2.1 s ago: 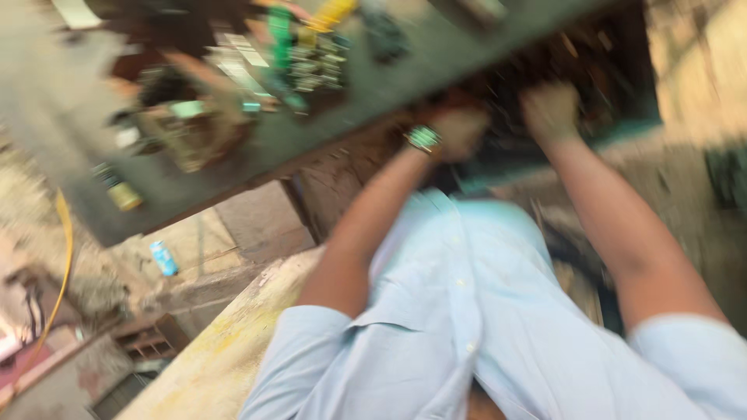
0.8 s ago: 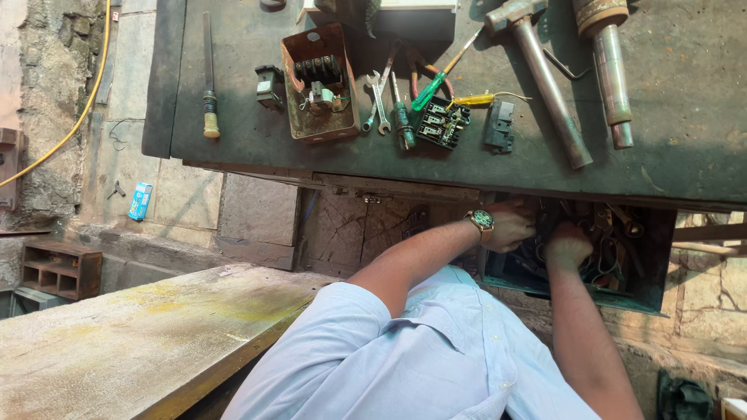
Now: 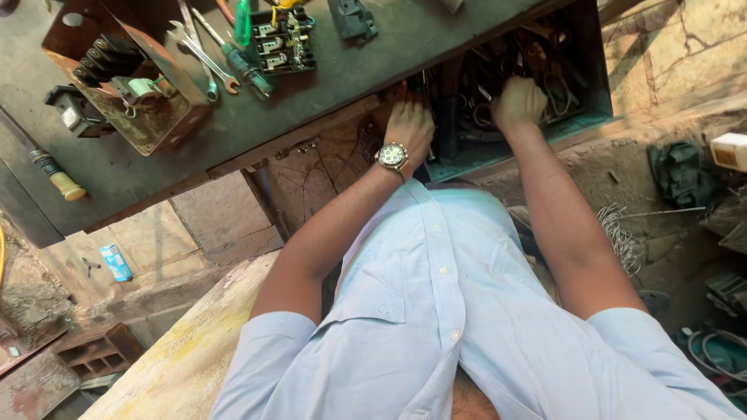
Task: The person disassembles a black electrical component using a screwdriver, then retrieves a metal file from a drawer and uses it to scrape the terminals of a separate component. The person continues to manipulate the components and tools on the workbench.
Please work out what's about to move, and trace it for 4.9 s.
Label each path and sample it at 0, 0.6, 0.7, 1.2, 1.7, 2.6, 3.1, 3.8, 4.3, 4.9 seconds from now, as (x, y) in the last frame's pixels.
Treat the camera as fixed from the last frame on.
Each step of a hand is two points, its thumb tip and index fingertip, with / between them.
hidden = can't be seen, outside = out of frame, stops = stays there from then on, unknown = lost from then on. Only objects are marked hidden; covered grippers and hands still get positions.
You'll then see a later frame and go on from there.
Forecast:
black contact block with metal terminals: (77, 112) (77, 112) (77, 112) (77, 112) (77, 112) (77, 112) (77, 112) (77, 112) (77, 112) (67, 99)
small dark strip of emery paper: hidden hidden hidden hidden hidden (326, 132) (213, 154) (78, 153) hidden hidden
left hand: (431, 121)/(427, 112) (440, 126)/(448, 93) (439, 114)/(439, 71) (459, 71)/(441, 57) (509, 135)/(497, 130) (336, 124)/(342, 118) (234, 155)/(238, 155) (98, 150)/(104, 141) (105, 131)/(64, 120) (90, 95)/(45, 78)
right hand: (495, 91)/(505, 86) (513, 67)/(514, 60) (517, 69)/(509, 73) (526, 86)/(518, 91) (524, 83)/(521, 81) (392, 138)/(385, 130) (303, 161)/(291, 163) (157, 167)/(145, 178) outside outside

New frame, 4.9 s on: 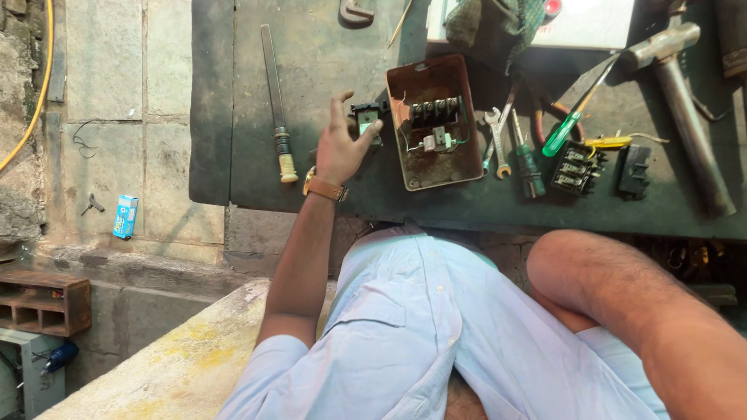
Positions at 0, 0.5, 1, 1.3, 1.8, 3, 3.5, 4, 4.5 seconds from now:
black contact block with metal terminals: (366, 121) (350, 114) (416, 175) (458, 215) (497, 228) (596, 247) (565, 283) (565, 279) (579, 239)
left hand: (377, 125)/(349, 94) (369, 149)/(330, 88) (420, 215)/(409, 141) (453, 249)/(467, 174) (501, 264)/(529, 203) (608, 276)/(622, 203) (564, 283)/(621, 224) (580, 272)/(623, 229) (557, 246)/(570, 185)
right hand: (734, 375)/(716, 405) (597, 333)/(581, 354) (468, 224)/(455, 208) (478, 218)/(458, 194) (514, 232)/(499, 217) (609, 261)/(564, 226) (589, 273)/(575, 234) (585, 273)/(575, 229) (605, 261)/(631, 235)

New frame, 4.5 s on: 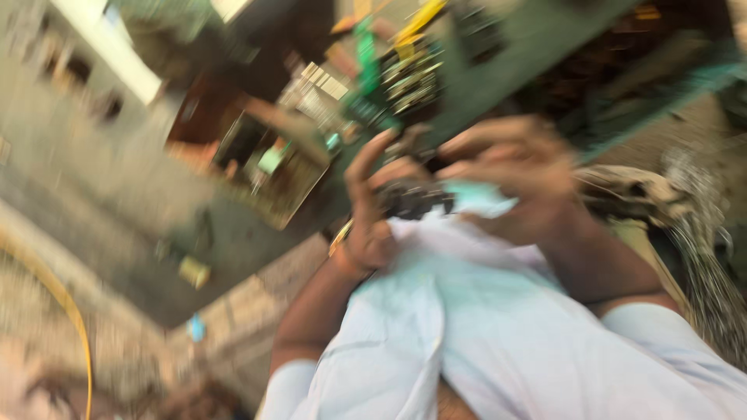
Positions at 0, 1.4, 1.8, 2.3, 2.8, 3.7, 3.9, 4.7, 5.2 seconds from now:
black contact block with metal terminals: (414, 196) (332, 245) (403, 218) (500, 143) (475, 137) (414, 183) (415, 181) (423, 191) (404, 196)
left hand: (386, 233)/(381, 134) (353, 255)/(317, 208) (400, 222)/(364, 166) (479, 175)/(460, 96) (446, 180)/(435, 100) (406, 205)/(399, 159) (410, 205)/(402, 160) (422, 206)/(414, 164) (403, 213)/(394, 173)
right hand: (449, 202)/(451, 162) (336, 272)/(326, 242) (401, 246)/(394, 195) (506, 164)/(500, 114) (473, 168)/(474, 78) (441, 209)/(441, 161) (444, 207)/(444, 159) (444, 196)/(432, 150) (426, 199)/(408, 160)

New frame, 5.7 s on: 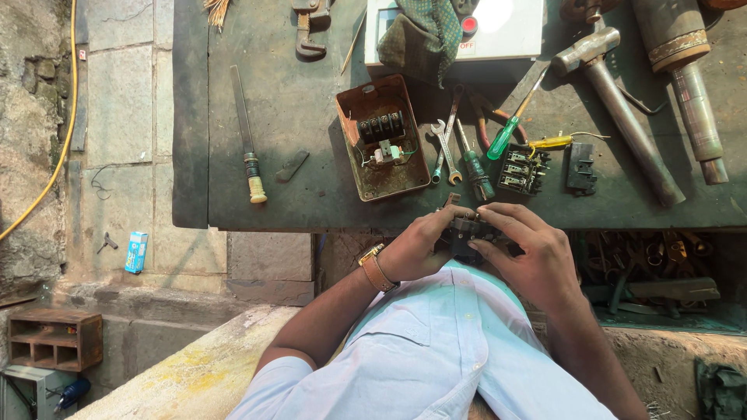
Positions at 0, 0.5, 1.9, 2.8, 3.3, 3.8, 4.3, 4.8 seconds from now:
black contact block with metal terminals: (467, 233) (467, 236) (476, 229) (464, 225) (446, 220) (441, 223) (439, 227) (435, 222)
folded piece of emery paper: hidden hidden (540, 233) (497, 225) (499, 207) (474, 212) (485, 203) (514, 212)
left hand: (452, 251)/(472, 212) (450, 250)/(474, 216) (465, 251)/(468, 203) (462, 224)/(476, 206) (452, 220)/(463, 201) (448, 223)/(459, 203) (447, 230)/(458, 212) (454, 235)/(461, 210)
right hand: (473, 247)/(480, 211) (470, 247)/(477, 213) (502, 219)/(508, 197) (483, 216)/(464, 206) (498, 211)/(494, 185) (460, 216)/(452, 208) (474, 205)/(473, 197) (498, 217)/(500, 205)

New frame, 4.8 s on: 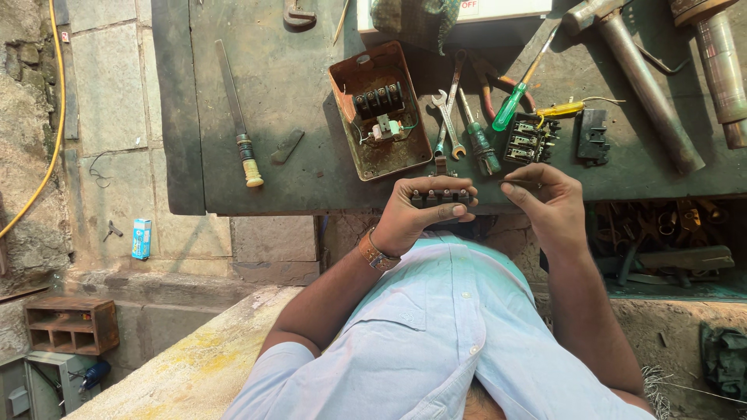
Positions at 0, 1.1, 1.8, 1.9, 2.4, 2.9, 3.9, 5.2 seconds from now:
black contact block with metal terminals: (440, 198) (453, 204) (447, 202) (449, 204) (447, 204) (455, 207) (518, 230) (431, 224)
folded piece of emery paper: (523, 184) (524, 184) (525, 183) (528, 176) (519, 190) (522, 202) (587, 249) (487, 221)
left hand: (461, 211)/(467, 185) (472, 215)/(476, 199) (469, 213)/(474, 194) (470, 214)/(475, 195) (470, 215)/(475, 196) (479, 218)/(483, 201) (538, 251)/(546, 239) (456, 240)/(466, 229)
right hand: (505, 190)/(508, 177) (518, 188)/(511, 173) (517, 181)/(521, 162) (519, 183)/(526, 162) (534, 181)/(519, 155) (518, 197)/(512, 191) (558, 249)/(575, 238) (459, 231)/(464, 219)

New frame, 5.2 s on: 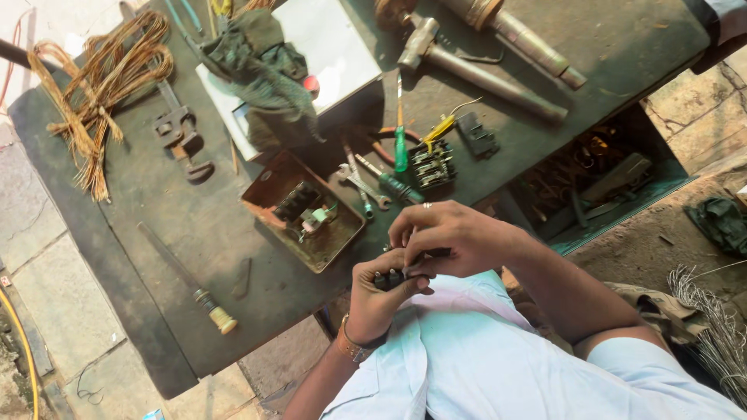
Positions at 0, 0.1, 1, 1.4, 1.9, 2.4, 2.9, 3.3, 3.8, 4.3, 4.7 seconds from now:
black contact block with metal terminals: (394, 278) (377, 282) (428, 232) (435, 225) (421, 230) stops
folded piece of emery paper: (432, 253) (414, 259) (465, 209) (465, 202) (446, 217) (450, 215) (452, 206) (452, 215) stops
left hand: (423, 280)/(425, 265) (407, 282)/(408, 268) (461, 233)/(460, 217) (473, 222)/(470, 210) (459, 232)/(453, 217) (456, 235)/(451, 218) (462, 237)/(453, 219) (461, 240)/(453, 224) (462, 240)/(455, 228) (463, 235)/(456, 225) (457, 235)/(451, 225)
right hand: (416, 274)/(413, 263) (398, 281)/(395, 268) (454, 226)/(445, 215) (457, 218)/(443, 208) (444, 233)/(428, 221) (446, 232)/(430, 225) (443, 233)/(436, 216) (444, 237)/(440, 222) (444, 243)/(440, 226) (443, 235)/(440, 220) (439, 238)/(436, 221)

